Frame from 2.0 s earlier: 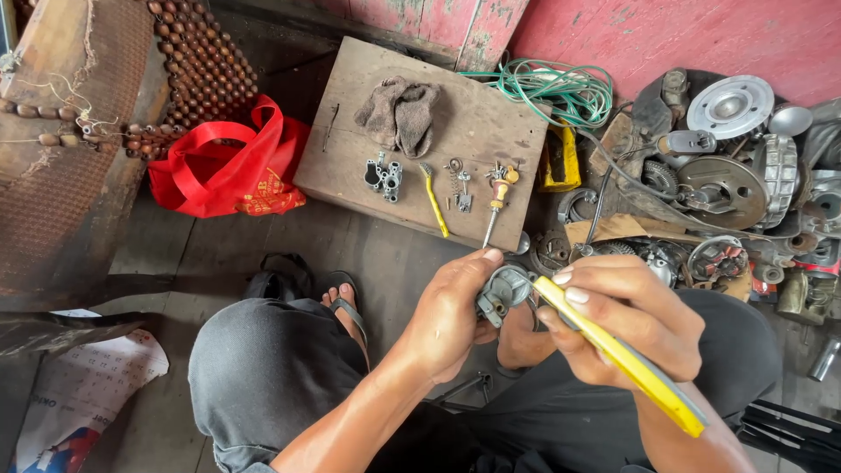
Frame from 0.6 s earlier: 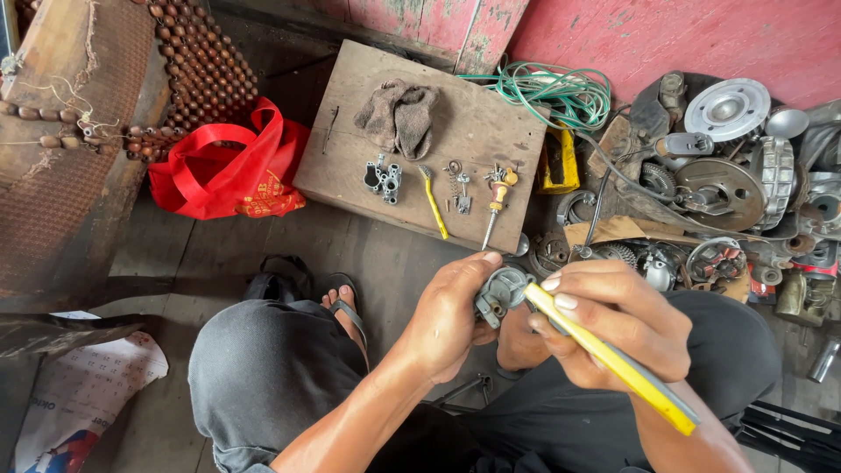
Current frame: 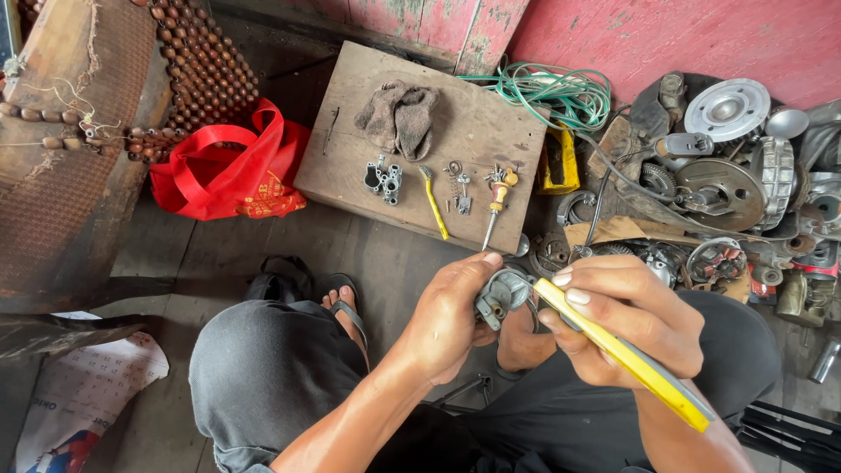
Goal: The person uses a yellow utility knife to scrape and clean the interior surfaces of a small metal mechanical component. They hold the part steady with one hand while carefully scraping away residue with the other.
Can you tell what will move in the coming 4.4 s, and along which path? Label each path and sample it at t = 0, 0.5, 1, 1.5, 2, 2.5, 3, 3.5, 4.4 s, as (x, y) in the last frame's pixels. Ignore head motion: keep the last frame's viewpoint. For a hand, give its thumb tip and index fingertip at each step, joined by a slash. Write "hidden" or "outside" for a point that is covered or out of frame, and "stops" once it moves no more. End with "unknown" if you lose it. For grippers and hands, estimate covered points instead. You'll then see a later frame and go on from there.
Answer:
yellow utility knife: (623, 352) (618, 352) (619, 354) (617, 355) (608, 361) (610, 364) (708, 343) (688, 350) (623, 335)
left hand: (497, 257)/(503, 296) (493, 257)/(509, 296) (496, 258)/(506, 299) (493, 257)/(506, 295) (495, 257)/(485, 293) (496, 259)/(485, 296) (508, 273)/(521, 306) (502, 258)/(530, 289) (494, 247)/(506, 279)
right hand: (553, 322)/(577, 301) (551, 324)/(573, 302) (549, 324)/(576, 302) (546, 323)/(573, 305) (543, 328)/(566, 312) (544, 332)/(569, 314) (640, 308)/(679, 288) (607, 319)/(632, 291) (545, 297)/(570, 278)

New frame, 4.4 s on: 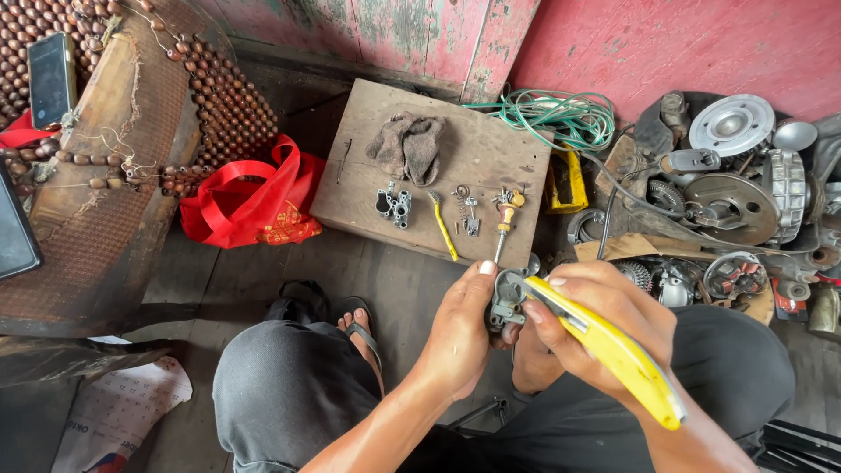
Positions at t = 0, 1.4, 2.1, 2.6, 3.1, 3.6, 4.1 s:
yellow utility knife: (608, 344) (625, 338) (624, 335) (711, 318) (676, 344) (616, 374) (622, 367)
left hand: (491, 265)/(503, 295) (490, 266)/(503, 295) (498, 265)/(514, 291) (492, 268)/(533, 321) (492, 262)/(544, 315) (499, 264)/(526, 306) (502, 267)/(512, 307)
right hand: (534, 310)/(556, 291) (547, 301)/(575, 289) (543, 313)/(568, 293) (640, 294)/(663, 266) (591, 320)/(613, 290) (542, 328)/(561, 309) (548, 331)/(563, 306)

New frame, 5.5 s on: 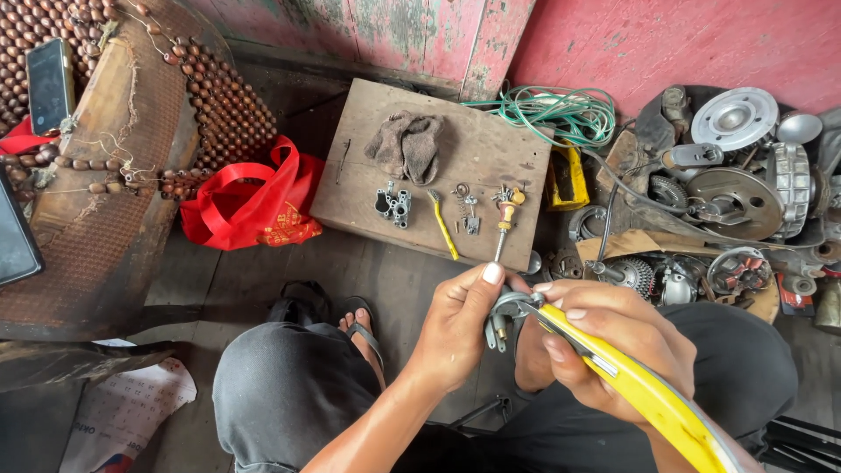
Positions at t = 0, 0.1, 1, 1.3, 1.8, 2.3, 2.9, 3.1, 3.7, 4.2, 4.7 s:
yellow utility knife: (636, 384) (634, 383) (629, 374) (627, 372) (647, 369) (651, 353) (684, 362) (660, 358) (634, 328) (632, 337) (637, 340)
left hand: (498, 267)/(527, 298) (498, 267)/(525, 299) (502, 265)/(527, 303) (500, 263)/(529, 301) (501, 264)/(527, 309) (502, 266)/(530, 309) (502, 267)/(533, 312) (494, 259)/(528, 303) (495, 257)/(517, 308) (496, 260)/(508, 322) (500, 265)/(487, 320)
right hand: (558, 340)/(577, 319) (554, 338)/(572, 318) (547, 335)/(562, 319) (545, 340)/(554, 315) (553, 332)/(562, 314) (559, 337)/(570, 310) (592, 347)/(604, 312) (568, 330)/(577, 300) (542, 308)/(550, 283) (537, 312)/(548, 290) (543, 318)/(545, 299)

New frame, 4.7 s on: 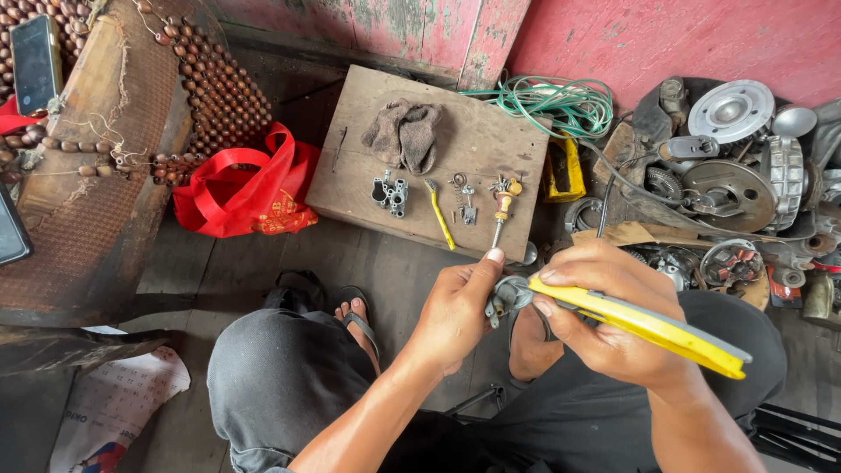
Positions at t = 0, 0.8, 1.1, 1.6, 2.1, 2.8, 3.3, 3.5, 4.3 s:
left hand: (500, 250)/(487, 305) (504, 260)/(486, 305) (504, 257)/(501, 308) (499, 263)/(511, 285) (492, 262)/(513, 291) (492, 265)/(512, 297) (486, 261)/(508, 292) (485, 263)/(505, 297) (482, 270)/(505, 301)

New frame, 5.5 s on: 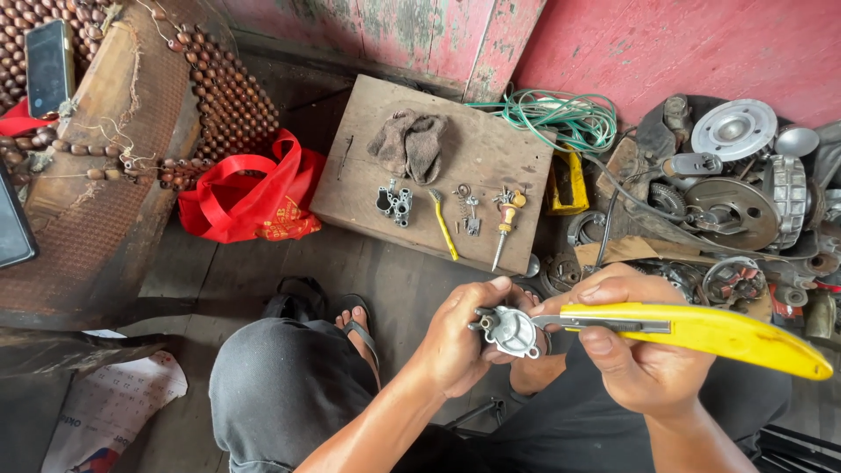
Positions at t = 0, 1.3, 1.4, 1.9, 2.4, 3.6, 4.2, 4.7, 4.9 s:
yellow utility knife: (686, 330) (649, 350) (646, 349) (653, 346) (650, 354) (645, 360) (643, 359) (638, 367) (640, 366)
small gray metal carburetor bowl: (509, 331) (509, 321) (509, 319) (520, 314) (517, 317) (517, 323) stops
left hand: (504, 280)/(531, 316) (491, 263)/(523, 307) (486, 264)/(524, 309) (501, 266)/(534, 299) stops
right hand: (587, 330)/(593, 296) (550, 331)/(556, 312) (552, 324)/(561, 307) (554, 322)/(563, 305) (550, 325)/(559, 310) (550, 327)/(559, 310) (547, 327)/(556, 310) (544, 329)/(551, 318) (544, 331)/(553, 316)

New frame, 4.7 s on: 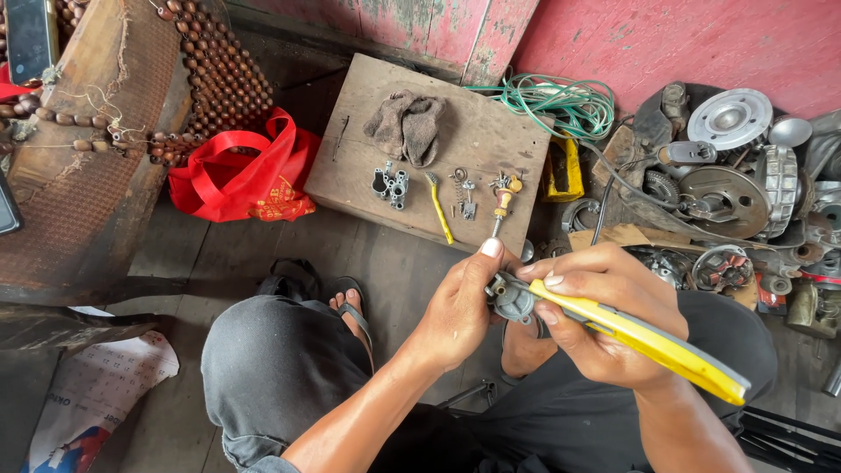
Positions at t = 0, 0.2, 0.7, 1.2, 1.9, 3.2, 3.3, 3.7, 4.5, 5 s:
yellow utility knife: (636, 336) (638, 335) (638, 338) (636, 345) (634, 346) (628, 350) (629, 351) (631, 350) (625, 348) (621, 352)
right hand: (543, 301)/(551, 289) (543, 302)/(553, 287) (542, 307)/(554, 294) (545, 311)/(555, 302) (542, 314)/(558, 304) (539, 315)/(555, 303) (540, 316)/(556, 307) (541, 311)/(558, 304) (537, 307)/(549, 295) (536, 313)/(546, 303)

